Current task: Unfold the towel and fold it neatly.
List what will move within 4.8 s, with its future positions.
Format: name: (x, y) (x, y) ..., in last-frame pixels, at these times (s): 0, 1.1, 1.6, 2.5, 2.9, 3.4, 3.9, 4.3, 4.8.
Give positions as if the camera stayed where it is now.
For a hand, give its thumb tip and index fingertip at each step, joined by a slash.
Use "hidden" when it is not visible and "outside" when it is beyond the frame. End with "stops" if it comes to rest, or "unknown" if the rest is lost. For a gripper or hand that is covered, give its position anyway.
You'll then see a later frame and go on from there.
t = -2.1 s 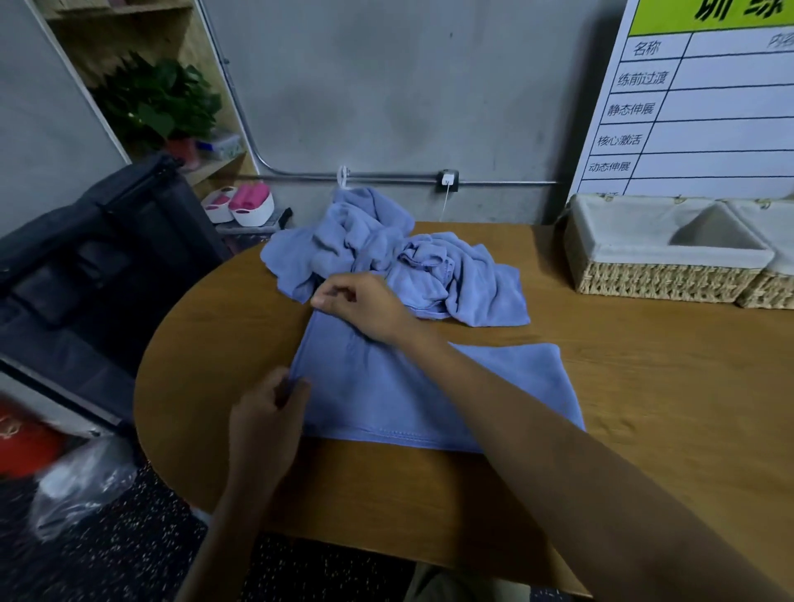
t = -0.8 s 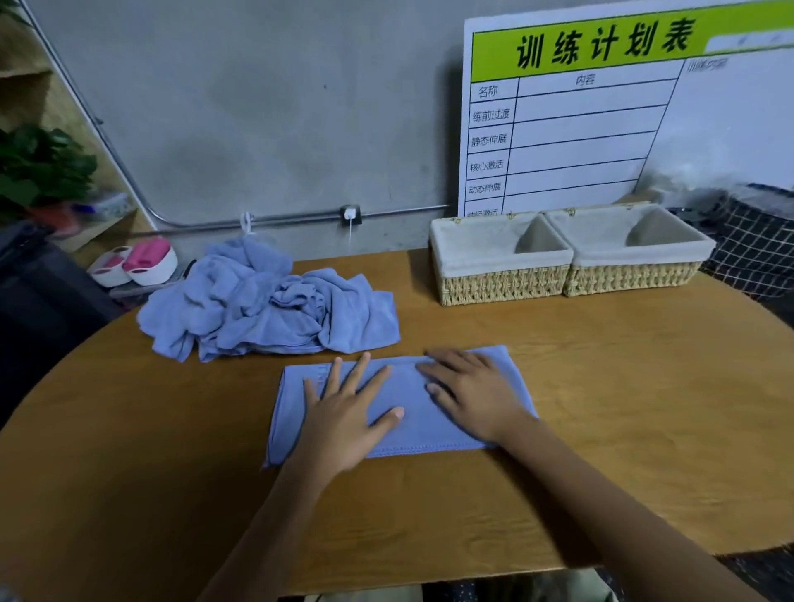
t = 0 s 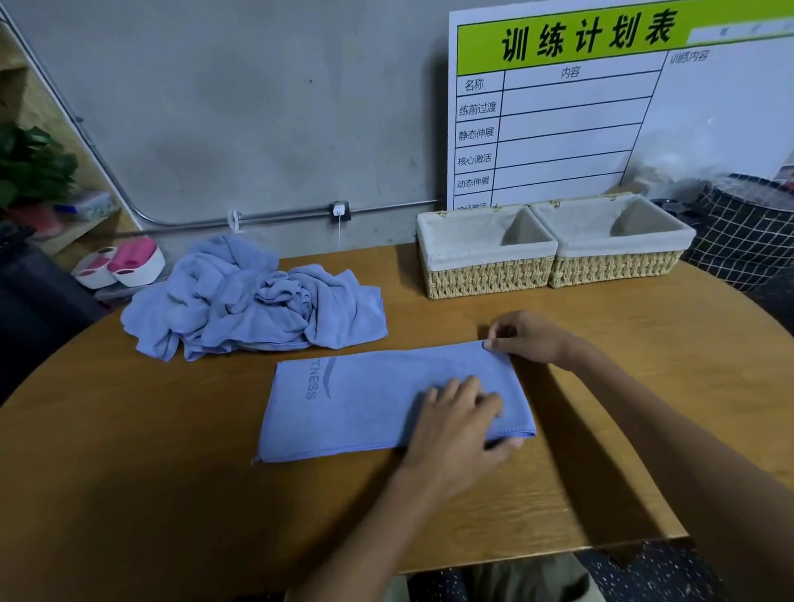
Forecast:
blue towel: (391, 401) (387, 399) (366, 403) (374, 406) (374, 411) (356, 410) (375, 425) (375, 403) (370, 403)
left hand: (519, 434)/(496, 415) (445, 399)/(426, 424) (360, 422)/(350, 451) (441, 491)/(410, 455) (398, 489)/(379, 475) (331, 463)/(326, 460) (368, 490)/(337, 413) (334, 400)/(307, 377) (324, 394)/(321, 372)
right hand: (486, 345)/(494, 350) (487, 335)/(467, 314) (411, 360)/(395, 342) (425, 386)/(411, 359) (436, 417)/(420, 387) (408, 470)/(382, 407) (423, 421)/(418, 413) (421, 355)/(418, 348) (408, 369)/(423, 346)

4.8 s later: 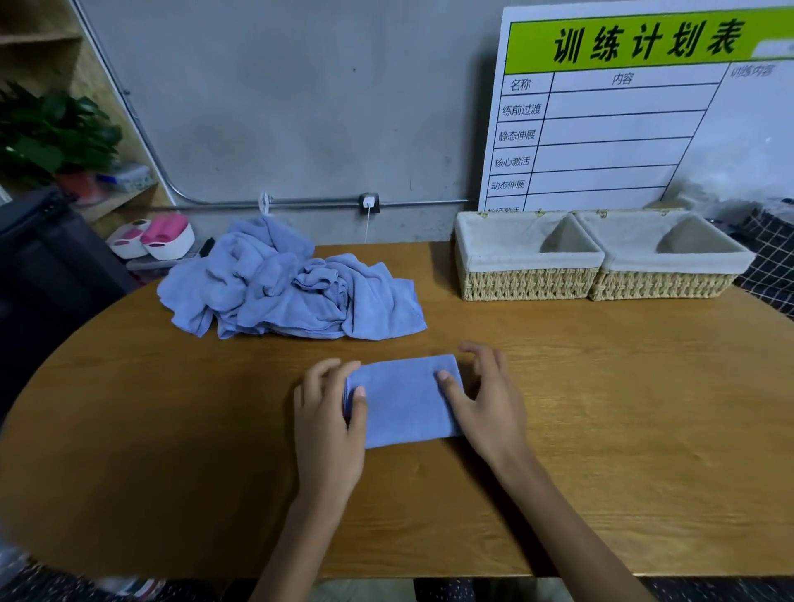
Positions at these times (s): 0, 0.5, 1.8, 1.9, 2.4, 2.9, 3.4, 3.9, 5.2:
blue towel: (402, 400) (400, 401) (469, 384) (458, 383) (472, 385) (475, 383) (475, 383) (490, 360) (502, 320)
left hand: (357, 386)/(356, 363) (356, 389)/(360, 360) (436, 397)/(439, 397) (432, 395)/(438, 396) (442, 390)/(436, 387) (451, 397)/(435, 386) (451, 397)/(435, 385) stops
right hand: (443, 370)/(459, 347) (430, 387)/(429, 353) (488, 357)/(479, 340) (463, 374)/(463, 353) (486, 358)/(504, 338) (478, 352)/(487, 332) (479, 354)/(493, 324) (498, 333)/(513, 308) (515, 323)/(490, 303)

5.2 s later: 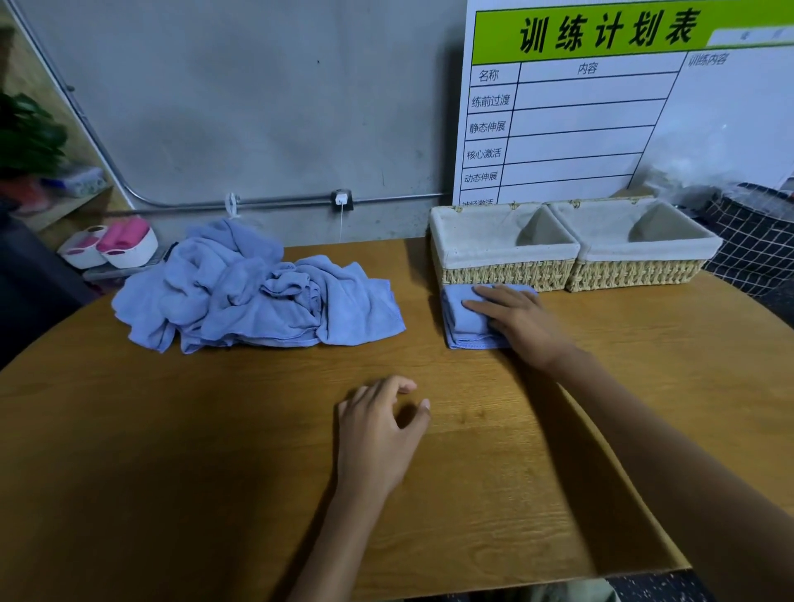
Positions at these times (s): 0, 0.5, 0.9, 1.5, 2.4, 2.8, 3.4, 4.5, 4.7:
blue towel: (481, 317) (504, 317) stops
blue towel: hidden (340, 298) (320, 339) (380, 437) (433, 436) (469, 428) (451, 411) (453, 453) (468, 434)
left hand: (427, 400)/(417, 392) (350, 327)/(332, 326) (289, 316)/(295, 295) (401, 460)/(389, 500) (380, 382)/(383, 390) (329, 339)/(354, 351) (340, 316)/(344, 310) (413, 385)/(415, 380) (384, 420)/(363, 420)
right hand: (494, 319)/(468, 300) (477, 363)/(470, 348) (461, 371)/(446, 359) (360, 372)/(358, 368) (406, 402)/(398, 399) (432, 425)/(428, 403) (477, 442)/(464, 409) (481, 453)/(475, 442) (548, 406)/(539, 400)

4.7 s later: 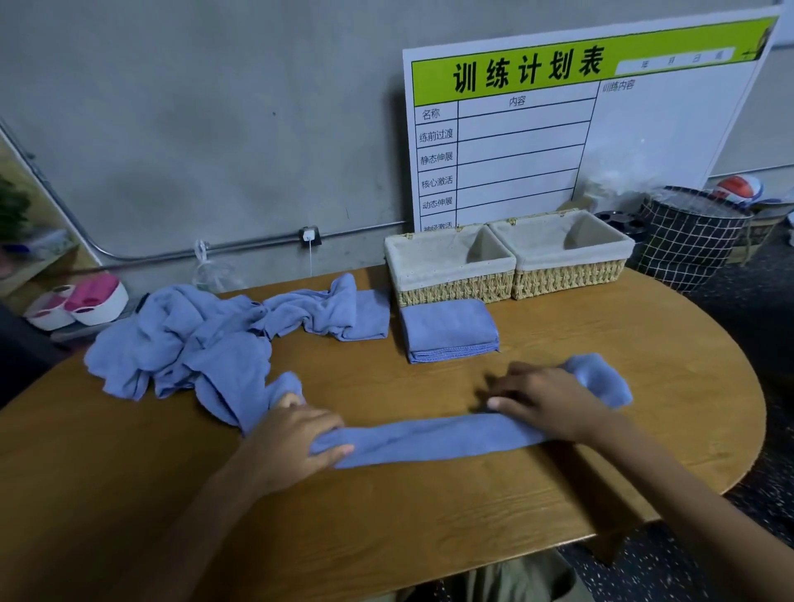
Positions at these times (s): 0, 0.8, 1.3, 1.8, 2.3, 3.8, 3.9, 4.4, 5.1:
blue towel: (428, 438) (421, 452) (420, 460) (416, 431) (399, 372) (369, 396) (374, 391) (369, 322) (385, 450)
crumpled blue towel: (233, 372) (268, 329) stops
left hand: (350, 435)/(333, 439) (296, 350)/(301, 352) (342, 451)/(322, 463) (425, 375)/(419, 389) (397, 291)/(394, 302) (149, 252)/(162, 285) (167, 270)/(148, 301) (76, 294)/(30, 322) (257, 406)/(234, 398)
right hand: (492, 402)/(491, 400) (484, 393)/(492, 394) (488, 412)/(496, 408) (447, 352)/(456, 349) (444, 295)/(460, 297) (513, 277)/(571, 271) (509, 279)/(570, 274) (602, 193)/(637, 213) (482, 347)/(503, 344)

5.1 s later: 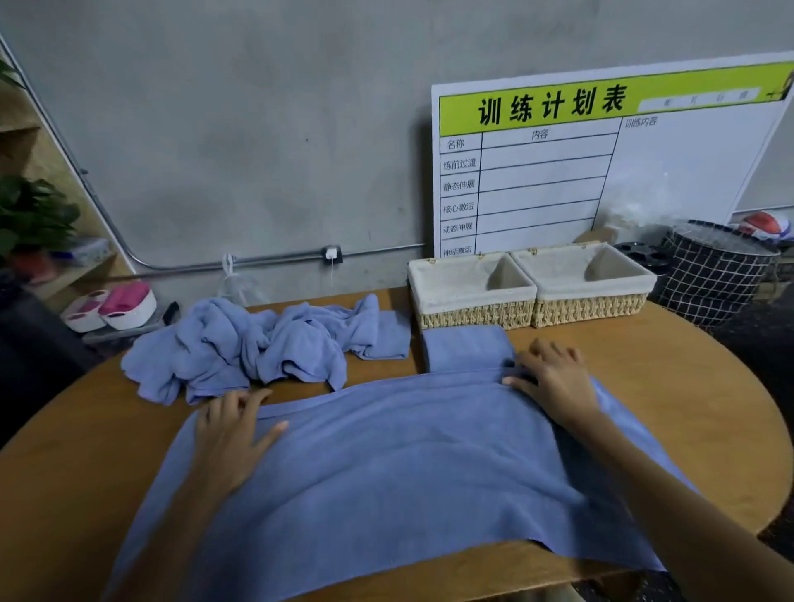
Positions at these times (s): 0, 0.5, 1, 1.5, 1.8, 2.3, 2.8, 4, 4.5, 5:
blue towel: (403, 472) (413, 498) (412, 496) (410, 492) (417, 494) (416, 499) (416, 499) (421, 498) (423, 496) (421, 490)
left hand: (283, 419)/(260, 410) (303, 460)/(289, 438) (317, 473)/(298, 421) (296, 453)/(274, 411) (302, 483)/(286, 437) (286, 498)/(276, 455) (293, 493)/(276, 445) (327, 401)/(328, 404) (335, 406)/(335, 400) (337, 409)/(337, 401)
right hand: (503, 374)/(523, 373) (519, 431)/(520, 400) (530, 420)/(521, 379) (531, 416)/(522, 374) (529, 447)/(513, 404) (539, 457)/(526, 409) (543, 455)/(540, 401) (538, 377)/(539, 372) (527, 388)/(531, 375) (511, 376)/(523, 386)

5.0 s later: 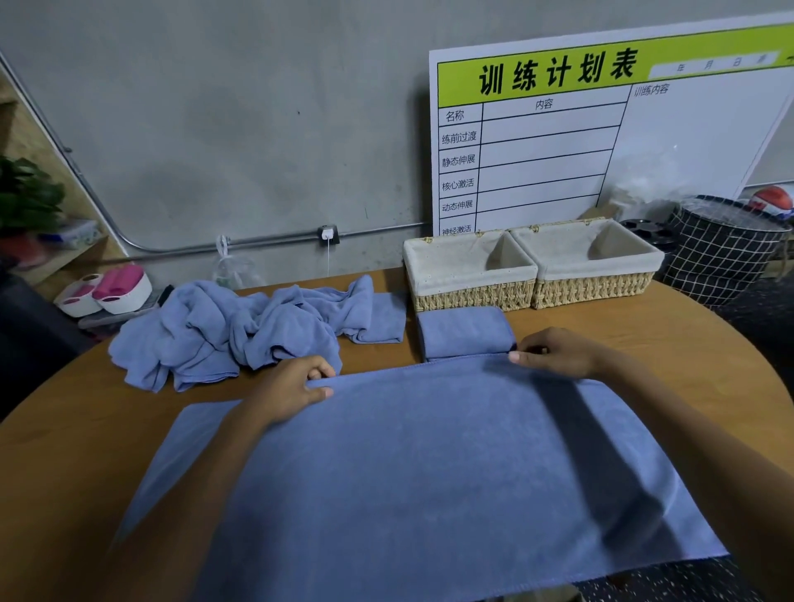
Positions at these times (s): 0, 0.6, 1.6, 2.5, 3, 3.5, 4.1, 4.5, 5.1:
blue towel: (416, 474) (416, 484) (396, 467) (403, 480) (401, 482) (401, 484) (404, 485) (398, 480) (416, 460)
left hand: (329, 393)/(328, 385) (317, 399)/(309, 398) (302, 475)/(285, 472) (294, 528)/(286, 524) (290, 538)/(285, 536) (293, 547)/(260, 548) (269, 532)/(234, 551) (253, 511)/(216, 546) (319, 468)/(307, 423)
right hand: (509, 358)/(521, 369) (530, 367)/(534, 370) (543, 403)/(548, 402) (566, 453)/(577, 448) (581, 462)/(587, 455) (583, 469)/(591, 466) (611, 443)/(636, 450) (526, 444)/(517, 412) (562, 417)/(550, 374)

